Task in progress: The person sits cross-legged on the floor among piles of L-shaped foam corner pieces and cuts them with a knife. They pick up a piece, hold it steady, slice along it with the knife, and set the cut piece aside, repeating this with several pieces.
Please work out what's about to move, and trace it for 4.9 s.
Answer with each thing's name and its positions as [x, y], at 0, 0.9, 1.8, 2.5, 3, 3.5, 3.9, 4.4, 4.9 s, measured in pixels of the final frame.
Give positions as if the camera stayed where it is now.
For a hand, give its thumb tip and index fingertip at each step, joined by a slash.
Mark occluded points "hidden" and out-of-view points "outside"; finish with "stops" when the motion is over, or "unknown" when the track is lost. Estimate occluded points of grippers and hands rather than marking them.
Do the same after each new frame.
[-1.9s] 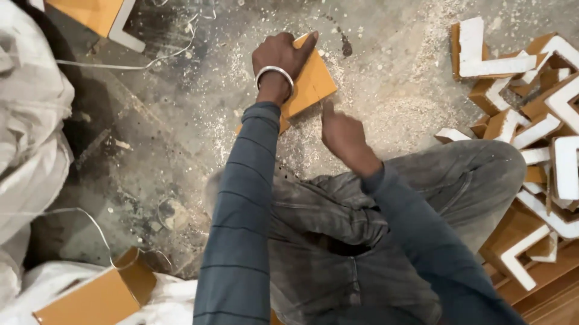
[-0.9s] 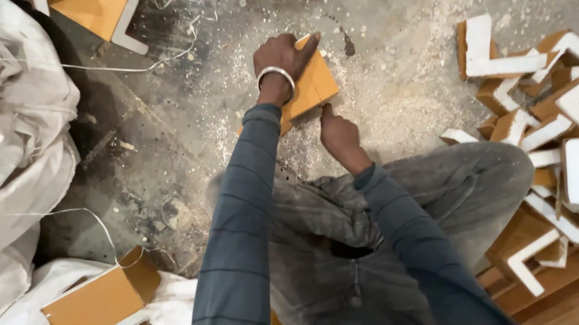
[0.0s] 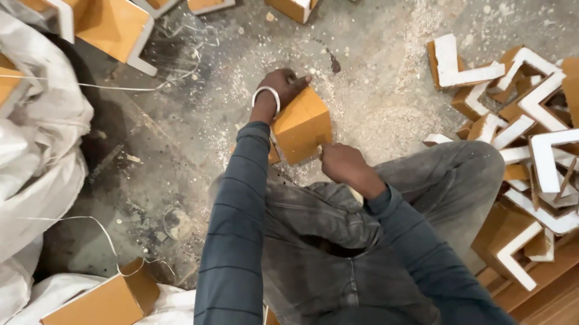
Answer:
knife with cream handle: [337, 168] [327, 149] [325, 155] [316, 135] [346, 182] [325, 191] stops
brown and white foam corner piece: [299, 125] [289, 107] [293, 105] [291, 97] [279, 91] [275, 92] [278, 95] [277, 86] [295, 93]
narrow L-shaped foam strip: hidden hidden hidden [311, 92] [336, 134] [320, 143] [306, 135] [491, 111] outside
left hand: [310, 80]/[293, 89] [295, 127]/[288, 86] [287, 122]/[303, 83] [291, 119]/[298, 81] [296, 115]/[282, 72] [291, 115]/[278, 71] [304, 111]/[281, 71] [294, 108]/[278, 65] [308, 114]/[286, 67]
right hand: [324, 158]/[325, 154] [321, 149]/[319, 144] [329, 165]/[334, 158] [320, 145]/[323, 139] [343, 193]/[346, 188] [315, 172]/[330, 147] [302, 164]/[312, 148] [466, 164]/[499, 146] outside

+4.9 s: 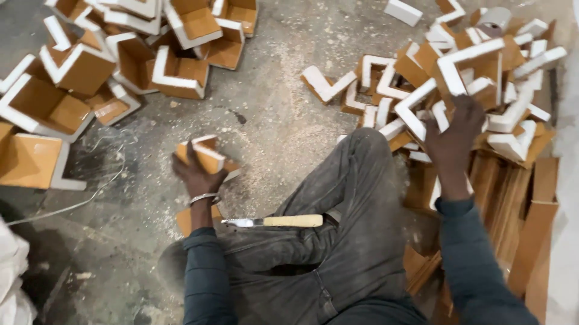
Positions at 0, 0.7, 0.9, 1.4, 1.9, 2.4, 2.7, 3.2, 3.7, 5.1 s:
brown and white foam corner piece: [206, 158] [230, 160] [215, 171] outside hidden hidden hidden hidden hidden hidden
brown and white foam corner piece: outside outside outside outside outside outside outside outside outside [114, 189]
brown and white foam corner piece: [38, 162] [38, 162] [38, 162] [38, 162] [38, 162] [38, 162] [38, 162] [38, 162] [38, 162] [103, 220]
left hand: [226, 170]/[189, 142] [188, 160]/[149, 135] [120, 166]/[112, 161] [128, 168]/[128, 164] [140, 167]/[136, 166] outside outside [48, 211]/[14, 219] [14, 153]/outside [145, 215]/[121, 210]
right hand: [428, 121]/[454, 100] [252, 166]/[253, 150] [234, 158]/[232, 147] [153, 158]/[153, 142] [272, 239]/[267, 226] [279, 222]/[272, 208] [279, 222]/[270, 209] [277, 226]/[273, 214] [284, 222]/[279, 209] [276, 226]/[271, 213]

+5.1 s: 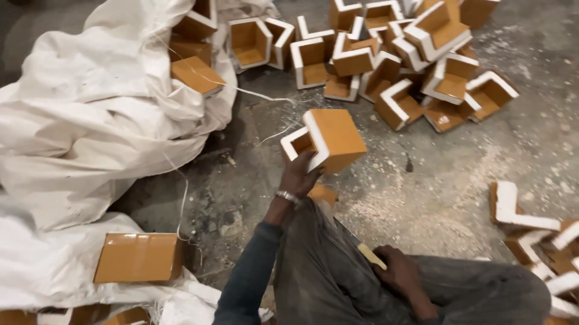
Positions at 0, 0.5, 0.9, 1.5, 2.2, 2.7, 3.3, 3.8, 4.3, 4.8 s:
knife with cream handle: [365, 252] [370, 250] [395, 229] [400, 229] [391, 204] [389, 206] [387, 204] [386, 200] [385, 208] [382, 204]
brown and white foam corner piece: [333, 140] [269, 171] [331, 173] [368, 172] [373, 171] [375, 170] stops
brown and white foam corner piece: [299, 147] [204, 180] [156, 198] stops
left hand: [319, 168]/[310, 151] [266, 182]/[263, 168] [308, 178]/[316, 166] [356, 189]/[360, 175] [373, 192]/[372, 182] stops
right hand: [372, 265]/[375, 252] [370, 264]/[375, 253] [387, 240]/[392, 234] [394, 239]/[391, 230] [385, 221]/[393, 207] [382, 223]/[389, 217] [380, 217]/[385, 213] [379, 216]/[384, 212] [378, 220]/[385, 214] [375, 213]/[381, 212]

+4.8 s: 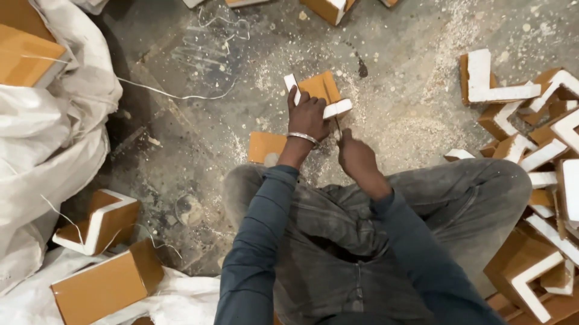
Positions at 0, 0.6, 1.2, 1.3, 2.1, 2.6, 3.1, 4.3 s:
knife with cream handle: [341, 135] [335, 122] [357, 160] [358, 160] [350, 162] [356, 176] [353, 182] [344, 140]
brown and white foam corner piece: [318, 97] [313, 94] [322, 124] [325, 127] [322, 123] [325, 126] [327, 121] [329, 113]
left hand: [329, 116]/[323, 110] [329, 115]/[322, 106] [347, 109]/[327, 99] [356, 112]/[332, 104] [353, 98]/[328, 101] [357, 101]/[331, 107] [357, 99]/[332, 107] [346, 80]/[323, 95]
right hand: [339, 141]/[346, 137] [333, 123]/[339, 114] [342, 141]/[343, 134] [345, 143]/[344, 136] [352, 173]/[357, 164] [351, 179]/[360, 174] [352, 183]/[359, 175] [344, 152]/[347, 145]

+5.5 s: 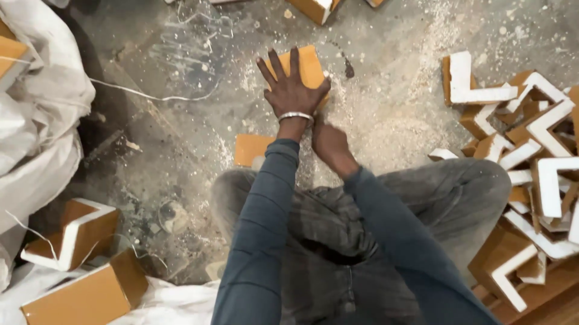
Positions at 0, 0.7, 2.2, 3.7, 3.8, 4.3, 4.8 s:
knife with cream handle: hidden [316, 147] [321, 155] [315, 146] [315, 147] [314, 148] [301, 117]
brown and white foam corner piece: [299, 78] [294, 82] [289, 76] [280, 76] [280, 75] [274, 72] [273, 72]
left hand: [329, 85]/[293, 51] [325, 83]/[292, 49] [313, 77]/[282, 47] [302, 74]/[277, 42] [299, 77]/[276, 43] [311, 79]/[278, 42] [310, 77]/[276, 41]
right hand: [317, 129]/[320, 125] [315, 156]/[322, 151] [319, 161]/[325, 152] [311, 153]/[318, 149] [312, 153]/[318, 148] [312, 155]/[319, 153] [301, 125]/[304, 119]

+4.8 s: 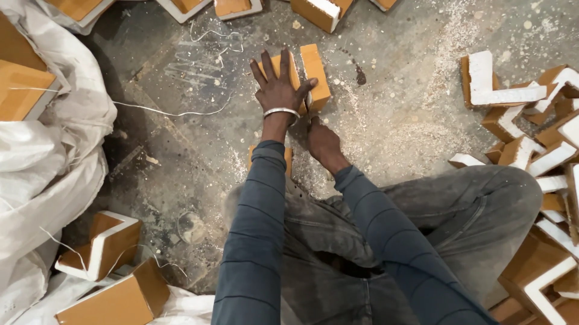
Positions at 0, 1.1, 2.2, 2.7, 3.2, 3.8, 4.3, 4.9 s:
knife with cream handle: [311, 123] [343, 168] [343, 168] [343, 168] [343, 168] [343, 168] [332, 162] [338, 157]
brown and white foam corner piece: [281, 79] [291, 75] [287, 79] [330, 120] [332, 123] outside outside outside
narrow L-shaped foam strip: [315, 77] [345, 88] outside outside hidden hidden hidden hidden
brown and white foam corner piece: [100, 246] [100, 246] [100, 246] [100, 246] [100, 246] [100, 246] [100, 246] [72, 256]
left hand: [319, 83]/[284, 48] [309, 77]/[283, 44] [300, 82]/[273, 45] [317, 112]/[303, 77] [301, 84]/[293, 78] [294, 81]/[292, 79] [304, 87]/[301, 96] [138, 185]/[104, 190]
right hand: [311, 130]/[315, 124] [335, 119]/[349, 105] outside [354, 162]/[367, 124] [347, 152]/[351, 131] [331, 9]/outside [336, 183]/[339, 156] [339, 172]/[344, 145]

